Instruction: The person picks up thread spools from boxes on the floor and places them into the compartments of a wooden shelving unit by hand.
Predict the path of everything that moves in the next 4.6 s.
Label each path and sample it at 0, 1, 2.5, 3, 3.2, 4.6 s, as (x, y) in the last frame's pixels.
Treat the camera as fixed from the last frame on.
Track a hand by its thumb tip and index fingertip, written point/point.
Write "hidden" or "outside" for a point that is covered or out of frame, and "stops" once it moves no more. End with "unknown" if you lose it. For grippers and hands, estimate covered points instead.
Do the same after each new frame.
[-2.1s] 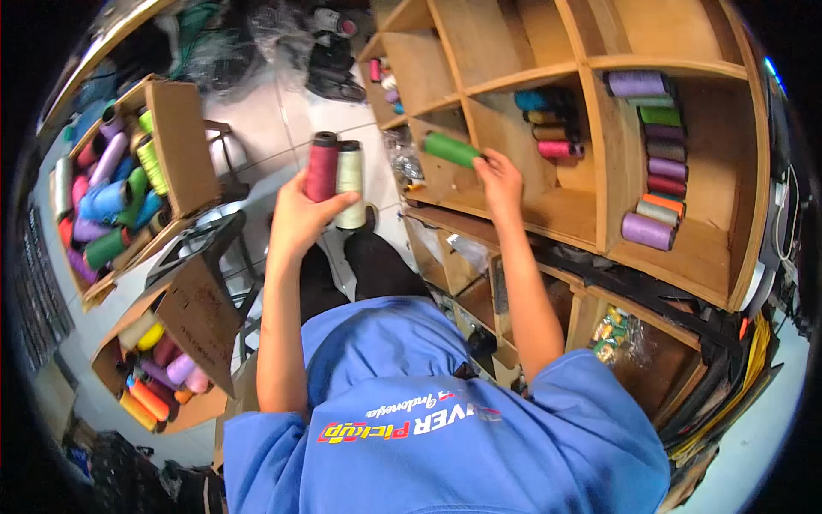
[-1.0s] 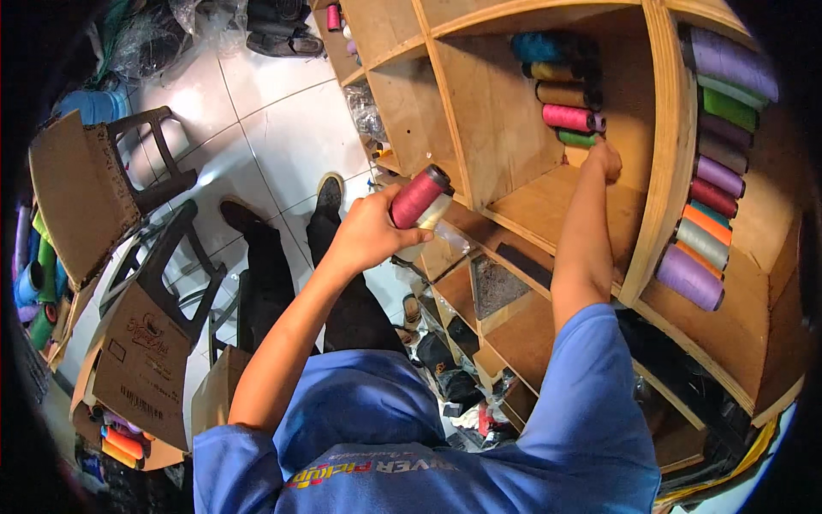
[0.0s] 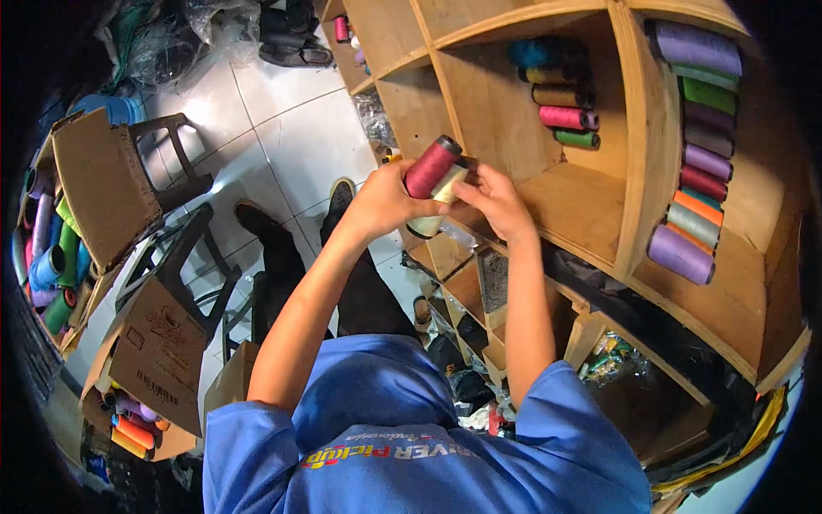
cream thread spool: (439, 202) (563, 135) stops
maroon thread spool: (432, 167) (386, 159) (558, 151) (569, 154) (575, 154) hidden
left hand: (444, 207)/(427, 179) (404, 191)/(385, 171) (425, 218)/(428, 166) (408, 207)/(409, 164) (397, 207)/(399, 165) (139, 415)/(129, 423)
right hand: (455, 182)/(448, 160) (569, 131)/(577, 137) (577, 155)/(584, 164) (598, 159)/(601, 163) (595, 163)/(597, 171) (165, 384)/(154, 375)

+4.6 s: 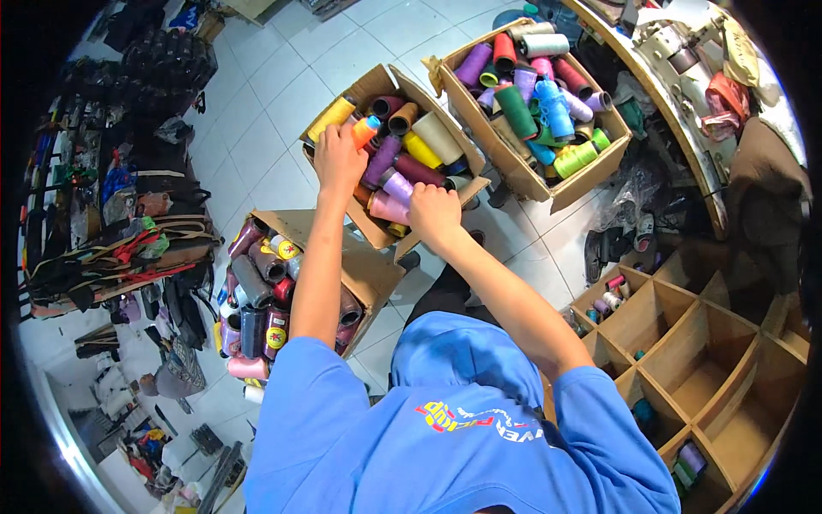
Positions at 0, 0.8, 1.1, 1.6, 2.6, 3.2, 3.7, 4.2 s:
orange thread spool with blue core: (363, 132) (440, 232) (530, 285) (571, 306) (598, 377) (603, 397) (595, 347) (568, 378)
lavender thread spool: (399, 188) (569, 337) (643, 431) (666, 442) (699, 446) (697, 455) (641, 431) (588, 450)
left hand: (356, 146)/(349, 127) (491, 252)/(476, 199) (580, 321)/(580, 257) (621, 340)/(625, 286) (650, 332)/(661, 360) (656, 352)/(658, 392) (615, 359)/(606, 348) (572, 394)/(573, 379)
right hand: (411, 205)/(420, 192) (549, 285)/(567, 245) (606, 351)/(649, 326) (641, 360)/(628, 344) (665, 401)/(697, 356) (669, 395)/(692, 365) (611, 419)/(624, 405) (586, 459)/(583, 460)

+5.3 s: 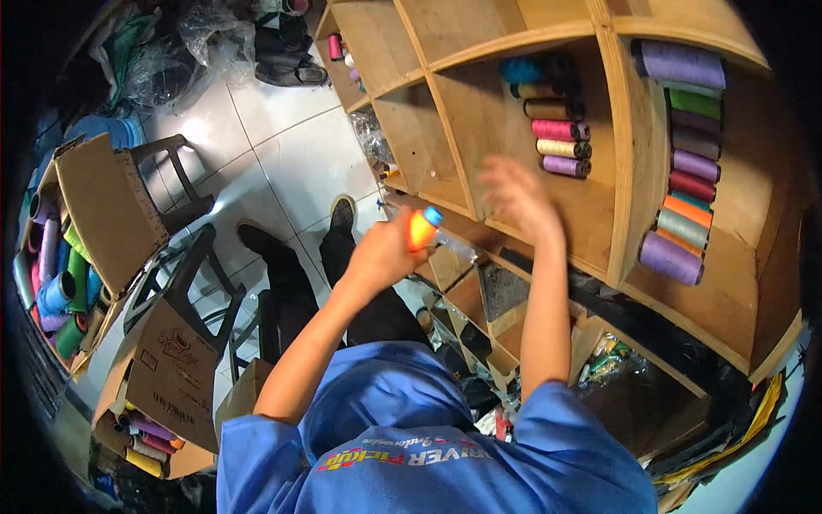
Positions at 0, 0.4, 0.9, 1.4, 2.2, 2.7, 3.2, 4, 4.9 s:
orange thread spool with blue core: (421, 229) (487, 187) (543, 111) stops
yellow thread spool: (144, 463) (144, 463) (144, 463) (144, 463) (140, 458) (141, 462) (159, 493) (177, 406) (362, 273)
beige thread spool: (119, 390) (119, 390) (119, 390) (119, 390) (119, 390) (121, 377) (134, 389) (396, 185) (542, 128)
left hand: (426, 246)/(410, 215) (469, 223)/(467, 161) (424, 234)/(407, 165) (340, 249)/(316, 198) (144, 447)/(139, 458) (145, 447)/(143, 456) (159, 479)/(151, 464) (191, 312)/(185, 271) (361, 245)/(346, 219)
right hand: (501, 168)/(495, 159) (498, 185)/(497, 164) (549, 109)/(560, 106) (540, 116)/(560, 110) (139, 396)/(129, 388) (133, 373)/(128, 365) (138, 377)/(125, 369) (408, 182)/(421, 163) (540, 122)/(558, 114)

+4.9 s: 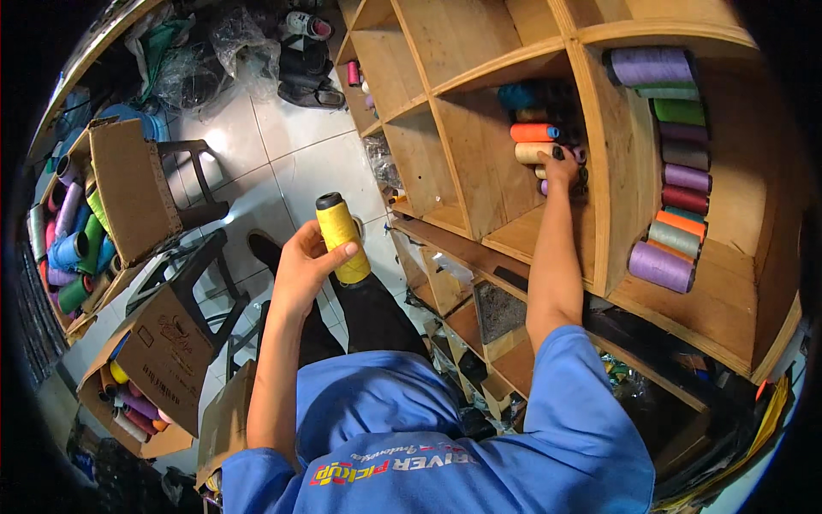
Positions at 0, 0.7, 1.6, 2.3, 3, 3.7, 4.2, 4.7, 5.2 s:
yellow thread spool: (342, 238) (461, 224) (547, 172) (553, 181) stops
maroon thread spool: (147, 366) (147, 366) (147, 366) (147, 366) (147, 366) (139, 366) (109, 408) (127, 453) (141, 457)
maroon thread spool: (142, 412) (142, 412) (142, 412) (142, 412) (138, 426) (134, 439) (138, 458) (162, 497) (173, 491)
left hand: (354, 244)/(344, 222) (448, 244)/(450, 211) (438, 242)/(434, 195) (246, 263)/(228, 237) (138, 399)/(128, 396) (127, 442)/(123, 438) (118, 449)/(107, 429) (144, 485)/(110, 455) (155, 478)/(116, 447)
right hand: (535, 147)/(554, 140) (477, 223)/(475, 202) (556, 167)/(567, 164) (334, 234)/(319, 223) (140, 370)/(133, 365) (137, 363)/(135, 345) (117, 405)/(95, 375) (139, 449)/(113, 467) (140, 459)/(126, 464)

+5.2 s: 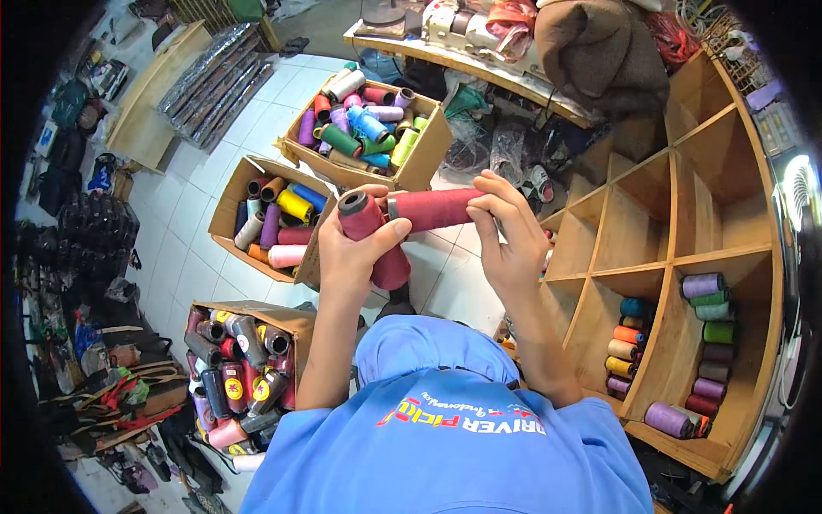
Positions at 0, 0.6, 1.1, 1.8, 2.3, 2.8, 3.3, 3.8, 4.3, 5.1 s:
maroon thread spool: (434, 208) (448, 198) (449, 194) (504, 215) (539, 230) (526, 229) (511, 234) (510, 218) (522, 220) (548, 275)
maroon thread spool: (374, 239) (382, 221) (387, 219) (449, 238) (481, 236) (468, 235) (456, 237) (456, 233) (449, 235) (482, 242)
left hand: (405, 220)/(383, 188) (423, 215)/(401, 178) (423, 209)/(400, 177) (460, 197)/(463, 208) (498, 205)/(495, 215) (494, 210)/(487, 215) (487, 225)/(469, 223) (482, 213)/(468, 211) (454, 196)/(475, 197) (504, 255)/(507, 222)
right hand: (470, 206)/(478, 196) (477, 201)/(488, 174) (515, 180)/(514, 181) (536, 217)/(538, 203) (558, 245)/(570, 222) (555, 226)/(561, 221) (589, 196)/(581, 191) (600, 168)/(587, 168) (565, 206)/(562, 196) (555, 195)/(545, 187)

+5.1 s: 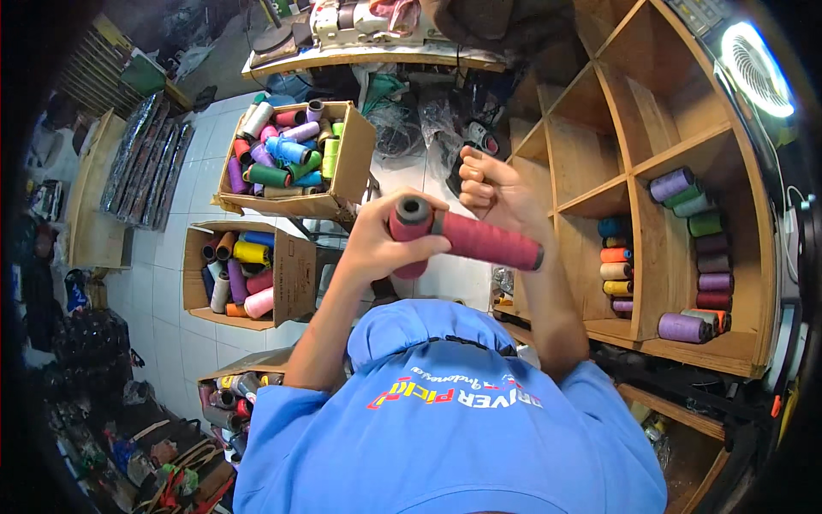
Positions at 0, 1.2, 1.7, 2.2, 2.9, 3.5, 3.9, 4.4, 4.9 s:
maroon thread spool: (488, 242) (441, 186) (460, 203) (485, 253) (610, 303) (618, 317) (617, 296) stops
maroon thread spool: (410, 234) (392, 217) (408, 208) (441, 255) (495, 290) (477, 286) (522, 301) (604, 313) (616, 327)
left hand: (443, 235)/(436, 200) (415, 168)/(415, 180) (443, 213)/(439, 176) (473, 234)/(462, 241) (524, 280)/(514, 282) (505, 281)/(495, 280) (520, 313)/(530, 268) (525, 316)/(542, 257) (498, 310)/(509, 254)
right hand: (478, 154)/(466, 149) (446, 202)/(442, 160) (461, 226)/(453, 210) (476, 269)/(493, 237) (618, 302)/(627, 310) (640, 320)/(642, 321) (559, 287)/(561, 288) (615, 309)/(625, 311) (622, 320)/(632, 327)

